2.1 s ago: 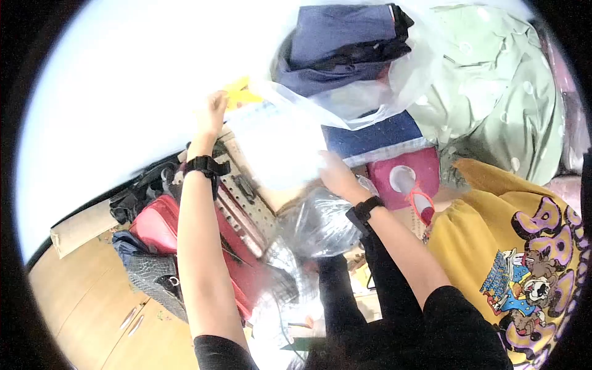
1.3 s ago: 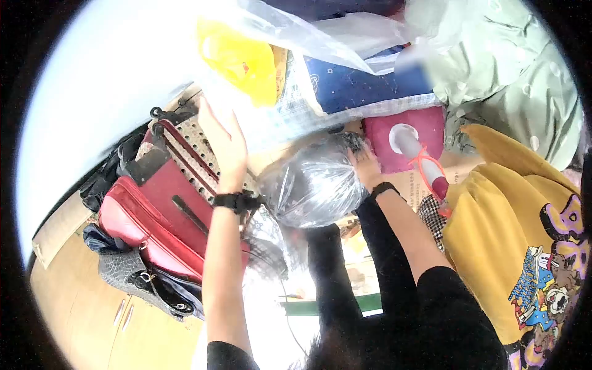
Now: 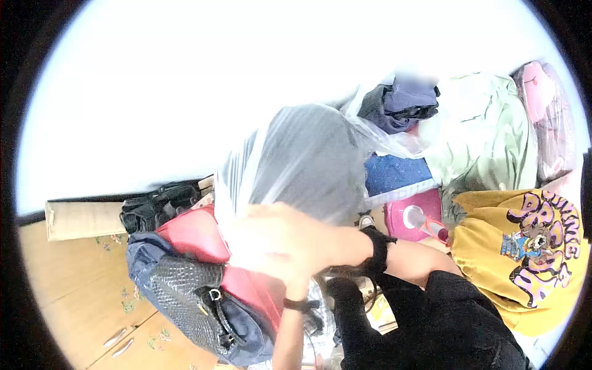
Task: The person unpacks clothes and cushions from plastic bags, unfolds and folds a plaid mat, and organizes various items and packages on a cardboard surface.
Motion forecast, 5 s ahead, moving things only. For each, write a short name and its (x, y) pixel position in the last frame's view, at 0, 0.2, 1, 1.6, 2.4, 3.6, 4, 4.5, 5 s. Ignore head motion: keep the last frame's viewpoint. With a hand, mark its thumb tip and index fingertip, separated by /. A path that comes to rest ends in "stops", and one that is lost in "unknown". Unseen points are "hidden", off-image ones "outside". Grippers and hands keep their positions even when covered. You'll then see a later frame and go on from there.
knotted clear bag of dark clothes: (296, 166) (312, 131) (308, 143) (307, 150) (338, 166) stops
houndstooth storage bag: (437, 288) (437, 288) (437, 288) (437, 288) (437, 288) (412, 275) (411, 282) (392, 295) (356, 261)
left hand: (322, 255)/(302, 235) (330, 211)/(314, 194) (306, 189)/(290, 173) (285, 198)/(271, 187) (375, 306)/(376, 298) (459, 269)/(454, 269) (458, 276)/(454, 275) (418, 305)/(414, 307) (349, 311)/(346, 312)
right hand: (245, 256)/(251, 243) (314, 160)/(316, 150) (309, 135)/(312, 111) (335, 199)/(343, 174) (431, 300)/(432, 296) (459, 315)/(456, 314) (467, 313)/(464, 313) (466, 300)/(464, 297) (443, 270)/(441, 269)

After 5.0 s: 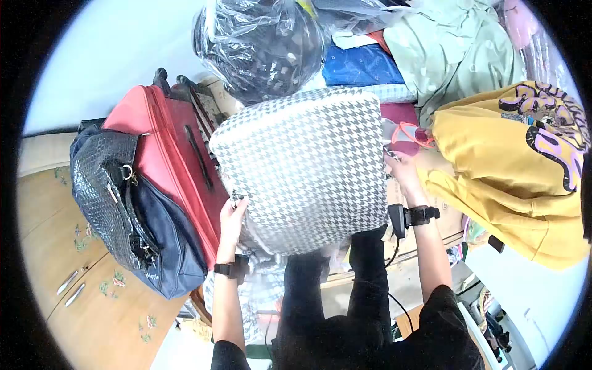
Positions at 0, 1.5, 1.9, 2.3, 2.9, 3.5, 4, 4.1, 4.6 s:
houndstooth storage bag: (303, 171) (319, 166) (324, 170) (325, 175) (315, 168) (318, 167) (324, 177) stops
left hand: (247, 196)/(246, 198) (304, 183)/(284, 180) (288, 183)/(281, 191) (271, 201)/(275, 213) (297, 200)/(276, 191) (325, 202)/(329, 178) (311, 267)/(309, 265) (329, 295)/(327, 296) (385, 311)/(384, 309)
right hand: (388, 154)/(385, 154) (358, 155)/(375, 147) (361, 153)/(370, 157) (377, 172)/(379, 176) (370, 166)/(379, 156) (359, 192)/(353, 175) (383, 217)/(380, 207) (395, 226)/(392, 216) (381, 236)/(374, 226)

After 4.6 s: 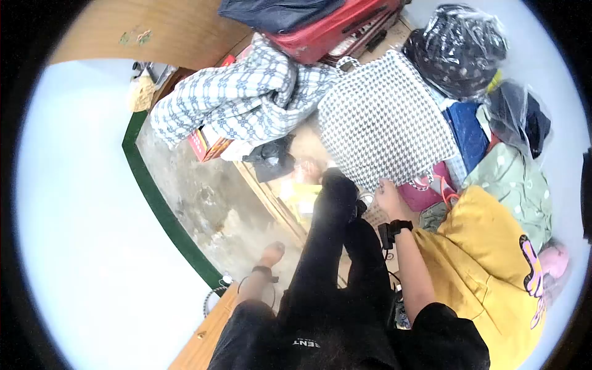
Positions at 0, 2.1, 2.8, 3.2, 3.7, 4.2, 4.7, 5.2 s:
plaid mat: (245, 97) (81, 123) (414, 115) (378, 137) (369, 152) (376, 132) (372, 101) (377, 117)
right hand: (377, 187)/(381, 177) (62, 294)/(41, 239) (399, 227)/(403, 214) (413, 217)/(420, 225) (434, 137)/(431, 119) (474, 145)/(479, 143) (452, 70)/(471, 58) (447, 194)/(437, 192)

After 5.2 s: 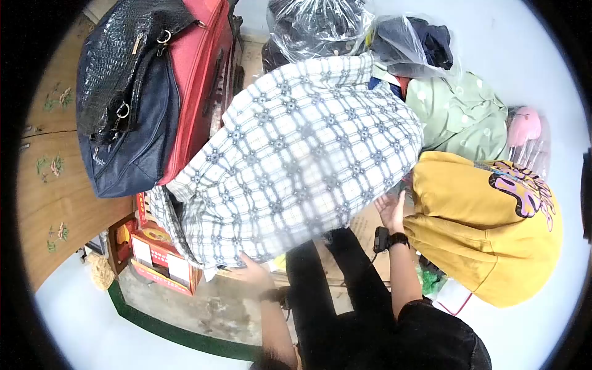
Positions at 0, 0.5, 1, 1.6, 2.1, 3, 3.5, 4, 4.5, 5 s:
plaid mat: (291, 162) (338, 166) (343, 193) (337, 201) (362, 170) (325, 178) (266, 231) (233, 268) (178, 339) outside
left hand: (241, 249)/(234, 254) (184, 271)/(182, 251) (269, 294)/(267, 293) (256, 256)/(241, 249) (299, 165)/(285, 162) (274, 202)/(252, 189) (242, 274)/(240, 281) (233, 330)/(233, 322) outside/(246, 360) outside
right hand: (401, 186)/(390, 186) (448, 108)/(438, 100) (409, 198)/(414, 200) (420, 181)/(444, 181) (425, 121)/(441, 115) (380, 130)/(381, 122) (228, 213)/(220, 190) (226, 222)/(222, 195) (144, 321)/(149, 318) unknown

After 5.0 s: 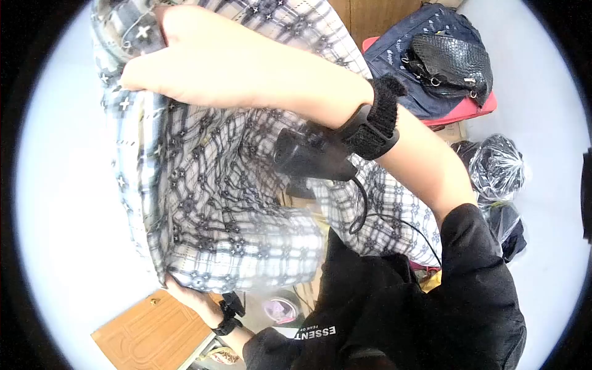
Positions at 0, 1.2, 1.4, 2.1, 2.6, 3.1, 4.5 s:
plaid mat: (240, 176) (410, 326) (429, 279) (391, 319) outside (393, 264) (211, 283)
left hand: (161, 269)/(158, 252) (249, 246)/(275, 230) (292, 203)/(302, 197) unknown
right hand: (140, 71)/(151, 75) outside (475, 350)/(487, 336) unknown

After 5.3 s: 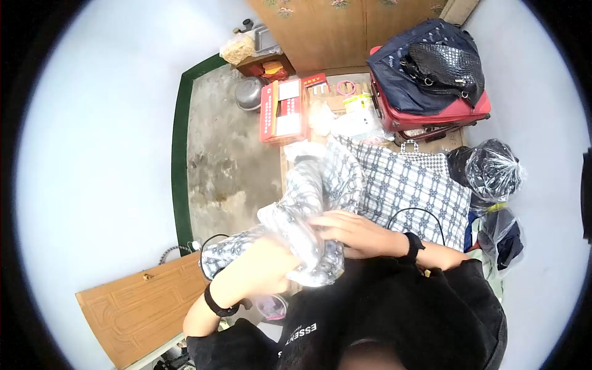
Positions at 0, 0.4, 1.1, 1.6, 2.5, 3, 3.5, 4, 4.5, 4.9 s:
plaid mat: (328, 199) (304, 234) (309, 250) (290, 198) (348, 164) (352, 168) (350, 165) (357, 165) (367, 163) (368, 155)
left hand: (285, 274)/(292, 263) (287, 286)/(276, 268) (297, 292)/(300, 267) (207, 242)/(207, 227) (301, 177)/(299, 181) (326, 178)/(326, 183) (307, 181)/(294, 177) (335, 131)/(334, 140) (336, 121)/(332, 123) (378, 130)/(374, 131)
right hand: (341, 247)/(318, 230) (344, 206)/(333, 194) (339, 265)/(321, 240) (423, 124)/(423, 117) (384, 209)/(392, 193) (383, 218)/(394, 205) (376, 158)/(382, 150) (367, 167)/(371, 162) (375, 162)/(379, 158) (372, 168)/(377, 166)

